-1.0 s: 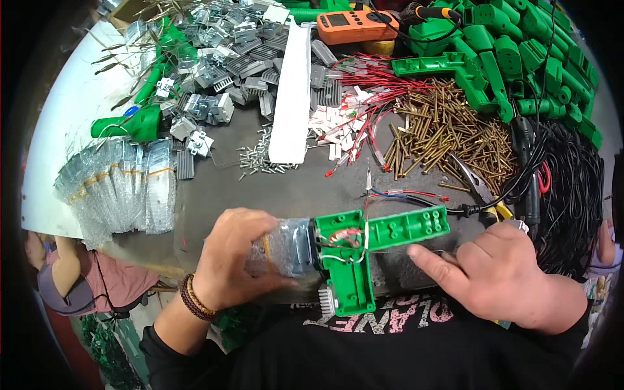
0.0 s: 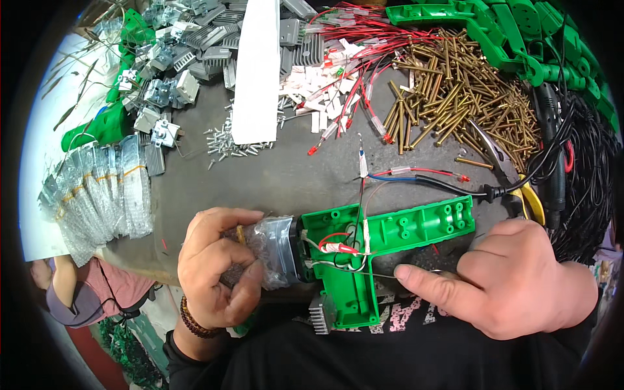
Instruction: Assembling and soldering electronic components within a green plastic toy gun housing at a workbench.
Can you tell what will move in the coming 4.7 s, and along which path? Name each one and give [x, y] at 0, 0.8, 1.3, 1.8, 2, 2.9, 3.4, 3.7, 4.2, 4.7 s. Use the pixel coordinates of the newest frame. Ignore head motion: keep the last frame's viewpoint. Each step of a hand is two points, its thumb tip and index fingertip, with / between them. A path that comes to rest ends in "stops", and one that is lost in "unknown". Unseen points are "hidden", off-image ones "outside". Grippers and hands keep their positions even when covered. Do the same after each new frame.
green plastic housing with bubble-wrapped metal plate: [338, 253] [332, 253] [338, 251] [339, 246] [341, 245] [346, 239] [342, 237] [339, 230] [344, 244] [344, 243]
small metal thermostat switch: hidden [506, 235] hidden hidden hidden hidden hidden hidden [407, 290] [405, 300]
left hand: [255, 270]/[246, 262] [255, 270]/[241, 267] [252, 266]/[241, 263] [259, 265]/[245, 263] [261, 268]/[246, 264] [306, 271]/[319, 255] [309, 256]/[322, 240] [343, 304]/[356, 282] [346, 315]/[331, 292] [343, 319]/[332, 294]
right hand: [454, 298]/[411, 273] [440, 294]/[403, 280] [425, 279]/[373, 275] [420, 302]/[362, 265] [403, 308]/[356, 257] [395, 281]/[355, 240] [379, 320]/[368, 302] [379, 323]/[380, 298] [393, 320]/[393, 271] [398, 318]/[395, 272]

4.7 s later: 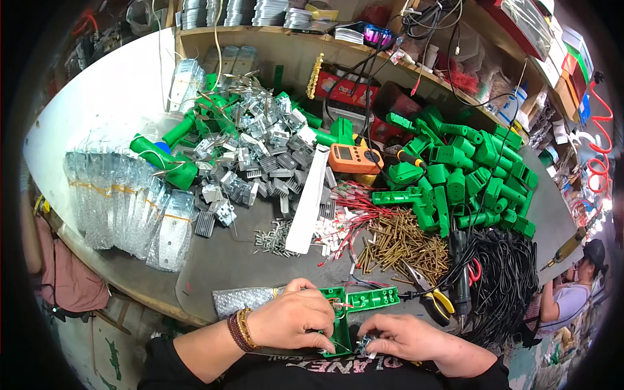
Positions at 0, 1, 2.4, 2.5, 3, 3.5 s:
green plastic housing with bubble-wrapped metal plate: [337, 307] [337, 303] [336, 302] [336, 302] [336, 279] [338, 293]
small metal thermostat switch: [367, 344] [343, 342] [339, 337] [337, 336] [344, 308] [339, 320]
left hand: [331, 352]/[326, 337] [329, 356]/[322, 337] [330, 358]/[320, 337] [332, 358]/[320, 337] [340, 332]/[327, 314] [342, 333]/[329, 318]
right hand: [364, 352]/[359, 331] [354, 350]/[343, 325] [348, 350]/[343, 340] [345, 348]/[342, 340] [349, 323]/[350, 316] [354, 83]/[353, 84]

